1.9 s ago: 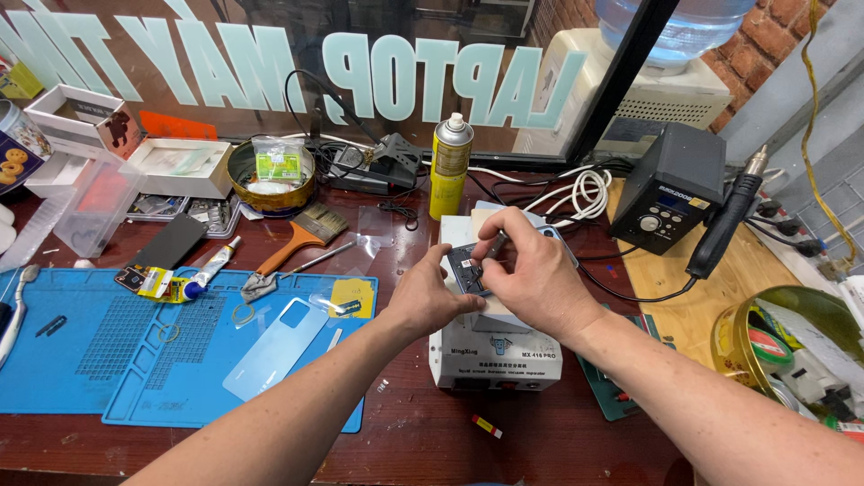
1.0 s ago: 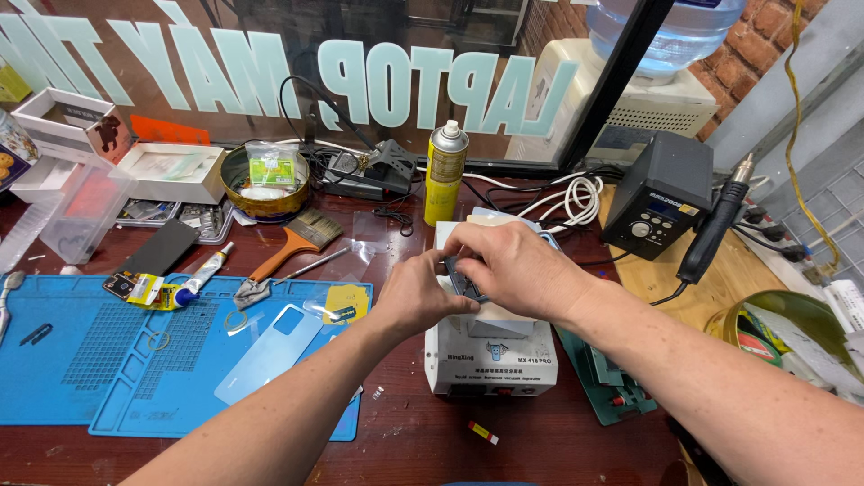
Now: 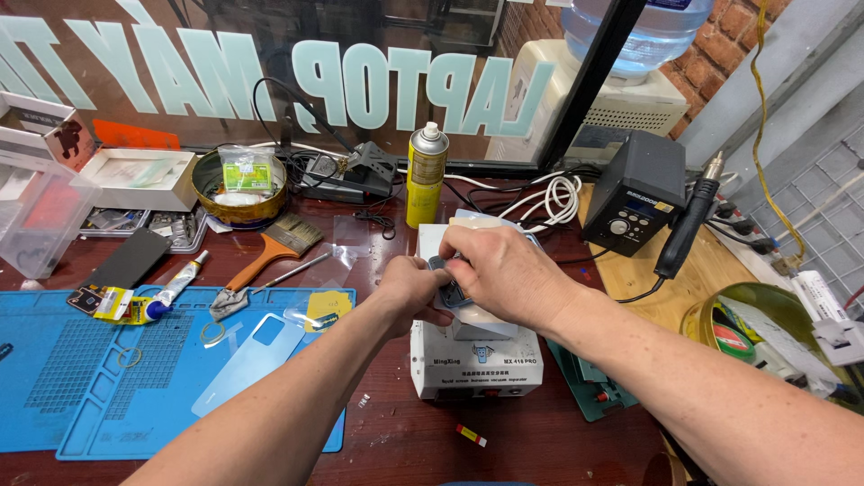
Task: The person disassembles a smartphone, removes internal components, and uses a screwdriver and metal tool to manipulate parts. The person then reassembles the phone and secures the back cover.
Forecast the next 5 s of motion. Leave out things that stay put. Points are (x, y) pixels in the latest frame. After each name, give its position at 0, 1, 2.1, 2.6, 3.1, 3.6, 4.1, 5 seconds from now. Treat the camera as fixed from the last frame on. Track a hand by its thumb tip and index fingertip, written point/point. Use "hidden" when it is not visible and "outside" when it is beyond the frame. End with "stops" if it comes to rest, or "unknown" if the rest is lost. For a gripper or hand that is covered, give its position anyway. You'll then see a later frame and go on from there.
blue smartphone without back cover: (459, 290) (465, 293) (460, 284) (463, 280) (465, 275) (484, 271) (497, 267) (504, 265)
silver precision screwdriver: hidden hidden (460, 259) (457, 254) (465, 249) (488, 243) (512, 245) (518, 237)
left hand: (451, 271)/(444, 284) (453, 273)/(447, 287) (452, 268)/(446, 282) (434, 295)/(435, 280) (446, 304)/(446, 295) (447, 298)/(447, 292) (442, 294)/(443, 290) (452, 291)/(463, 252)
right hand: (450, 264)/(450, 257) (461, 277)/(454, 269) (454, 268)/(428, 260) (458, 256)/(428, 253) (463, 267)/(431, 257) (487, 249)/(466, 237) (506, 244)/(494, 235) (515, 233)/(502, 222)

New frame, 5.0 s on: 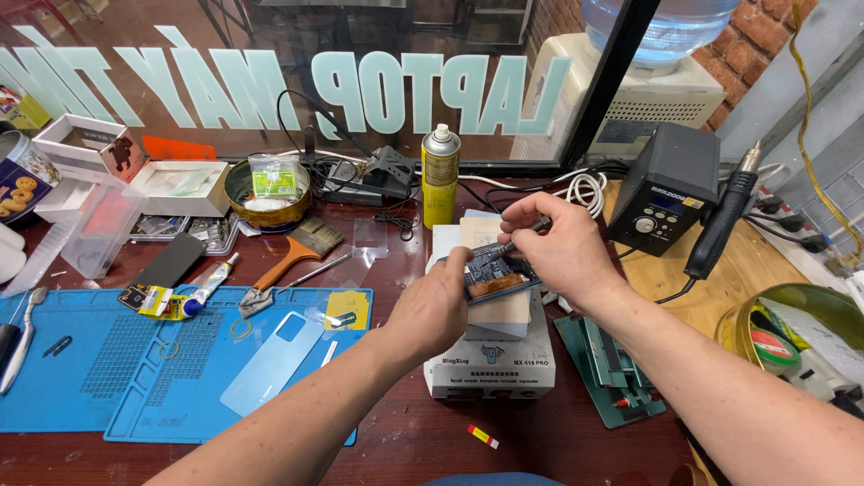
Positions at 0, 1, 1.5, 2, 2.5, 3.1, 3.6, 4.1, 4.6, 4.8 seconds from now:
blue smartphone without back cover: (505, 266) (486, 272) (486, 272) (486, 272) (486, 272) (486, 272) (486, 272) (512, 261) (503, 240) (489, 231)
silver precision screwdriver: (518, 238) (436, 230) (400, 238) (393, 233) (347, 219) (319, 217) (548, 265) (573, 298) (621, 214) (593, 213)
translucent paper sheet with screw marks: (499, 297) (499, 297) (499, 297) (499, 297) (499, 297) (499, 297) (499, 297) (499, 297) (506, 276) (497, 264)
left hand: (455, 292)/(465, 253) (432, 283)/(439, 268) (433, 287)/(438, 272) (430, 282)/(433, 271) (276, 315)/(275, 310) (219, 338)/(220, 332) (276, 294)/(276, 294) (514, 298)/(501, 253) (511, 247)/(477, 224) (502, 233)/(470, 216)
right hand: (515, 233)/(501, 222) (466, 234)/(456, 225) (435, 237)/(419, 232) (447, 237)/(421, 233) (435, 210)/(423, 202) (472, 196)/(472, 188) (626, 257)/(627, 246) (574, 315)/(576, 292) (613, 212)/(634, 179) (591, 203)/(593, 174)

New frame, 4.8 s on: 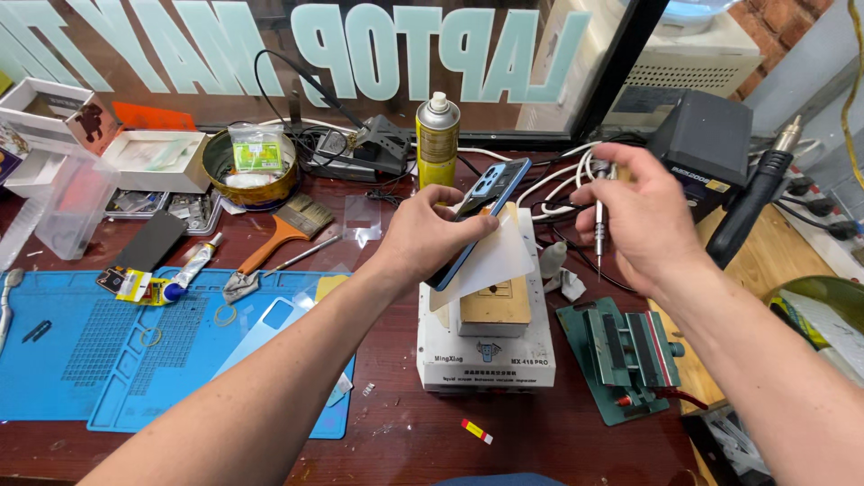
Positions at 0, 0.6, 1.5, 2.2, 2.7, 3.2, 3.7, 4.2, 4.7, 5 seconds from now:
blue smartphone without back cover: (478, 220) (409, 192) (218, 241) (179, 285) (151, 295) (85, 307) (103, 335) (94, 357) (105, 393) (138, 381)
silver precision screwdriver: (599, 223) (553, 262) (273, 229) (270, 315) (258, 300) stops
left hand: (491, 224)/(458, 202) (393, 163)/(432, 186) (185, 203)/(242, 227) (163, 251)/(204, 276) (131, 262)/(178, 281) (55, 278)/(116, 291) (85, 303)/(132, 319) (80, 322)/(122, 344) (103, 352)/(132, 380) (134, 355)/(153, 362)
right hand: (592, 189)/(595, 154) (528, 279)/(529, 242) (404, 203)/(397, 211) (377, 295)/(398, 288) (409, 241)/(420, 230) (403, 225)/(417, 219) (219, 314)/(224, 310) (283, 298)/(288, 281) (260, 293)/(270, 283) (167, 318)/(187, 318)

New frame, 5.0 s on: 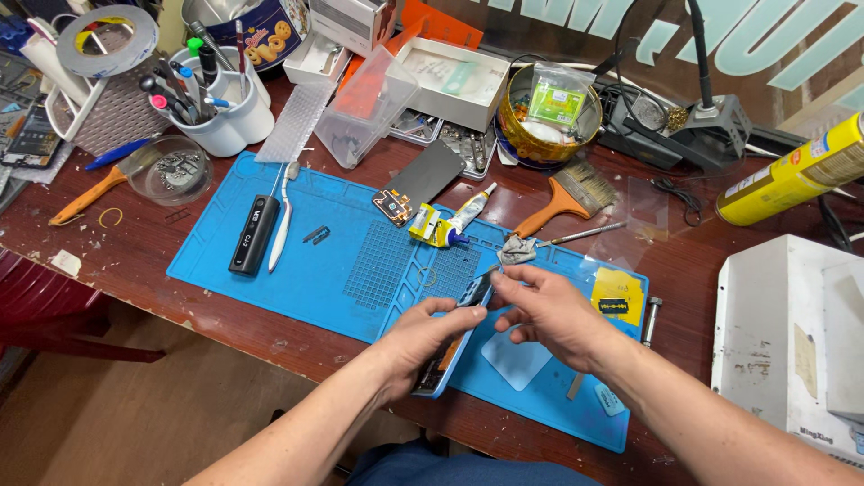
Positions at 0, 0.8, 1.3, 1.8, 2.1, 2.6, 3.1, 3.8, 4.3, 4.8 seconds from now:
blue smartphone without back cover: (456, 333) (539, 359) (572, 361) (547, 340) (472, 312) (377, 270) (414, 286) (492, 276) (428, 278) (248, 206)
left hand: (475, 313)/(461, 315) (563, 334)/(553, 363) (604, 338)/(582, 362) (584, 314)/(562, 338) (491, 274)/(486, 306) (390, 232)/(396, 270) (437, 256)/(435, 279) (530, 251)/(511, 276) (463, 242)/(452, 269) (239, 162)/(267, 199)
right hand: (500, 281)/(491, 277) (575, 312)/(568, 301) (605, 313)/(587, 298) (590, 269)/(564, 265) (540, 244)/(527, 245) (423, 289)/(423, 281) (484, 257)/(488, 251) (562, 220)/(542, 221) (482, 207)/(472, 211) (286, 136)/(297, 133)

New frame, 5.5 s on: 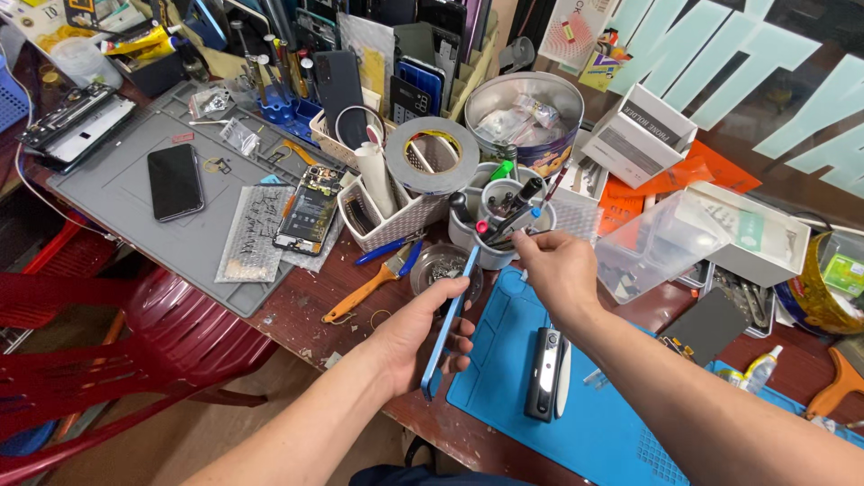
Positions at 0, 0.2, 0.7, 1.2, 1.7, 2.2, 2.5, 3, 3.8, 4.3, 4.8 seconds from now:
blue smartphone without back cover: (451, 321) (459, 322) (482, 306) (485, 309) (524, 289) (840, 421) outside outside outside outside outside
perforated metal tweezers: hidden hidden hidden (540, 234) (609, 273) (852, 457) outside outside outside outside outside
left hand: (461, 281)/(466, 310) (469, 280)/(476, 310) (484, 259)/(500, 294) (492, 267)/(498, 295) (529, 242)/(550, 278) outside outside outside outside outside outside
right hand: (521, 234)/(527, 249) (530, 240)/(532, 250) (543, 264)/(537, 259) (533, 241)/(528, 251) (671, 253)/(659, 270) outside/(836, 464) outside outside outside outside outside

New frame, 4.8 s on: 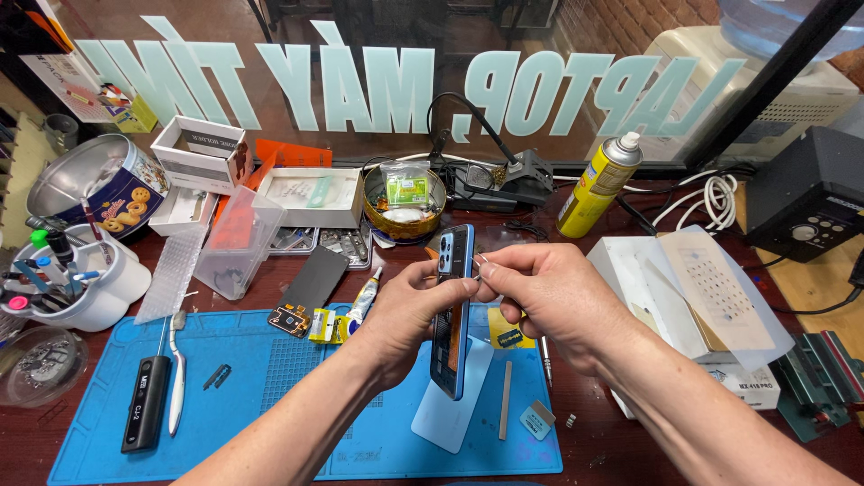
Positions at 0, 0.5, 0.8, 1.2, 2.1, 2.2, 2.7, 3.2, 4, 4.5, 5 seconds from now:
blue smartphone without back cover: (452, 312) (438, 307) (440, 303) (420, 307) (401, 328) (411, 317) (441, 323) (429, 287) (375, 309) (408, 262) (411, 250)
perforated metal tweezers: (506, 292) (499, 278) (517, 249) (507, 257) (525, 309) (530, 309) hidden hidden (552, 333) stops
small SIM card tray: hidden (475, 277) hidden hidden (460, 314) stops
left hand: (472, 282)/(459, 268) (466, 283)/(445, 273) (473, 293)/(424, 259) (446, 295)/(411, 280) (424, 314)/(387, 285) (439, 311)/(398, 268) (451, 284)/(469, 299) (430, 250)/(398, 243) (368, 274)/(330, 287) (393, 228)/(360, 226) (392, 213)/(362, 211)
right hand: (482, 269)/(468, 278) (488, 265)/(479, 272) (484, 265)/(488, 232) (485, 277)/(487, 244) (520, 317)/(522, 307) (527, 320)/(529, 305) (490, 294)/(482, 274) (471, 319)/(468, 312) (503, 380)/(522, 376) (503, 370)/(501, 350) (501, 375)/(497, 354)

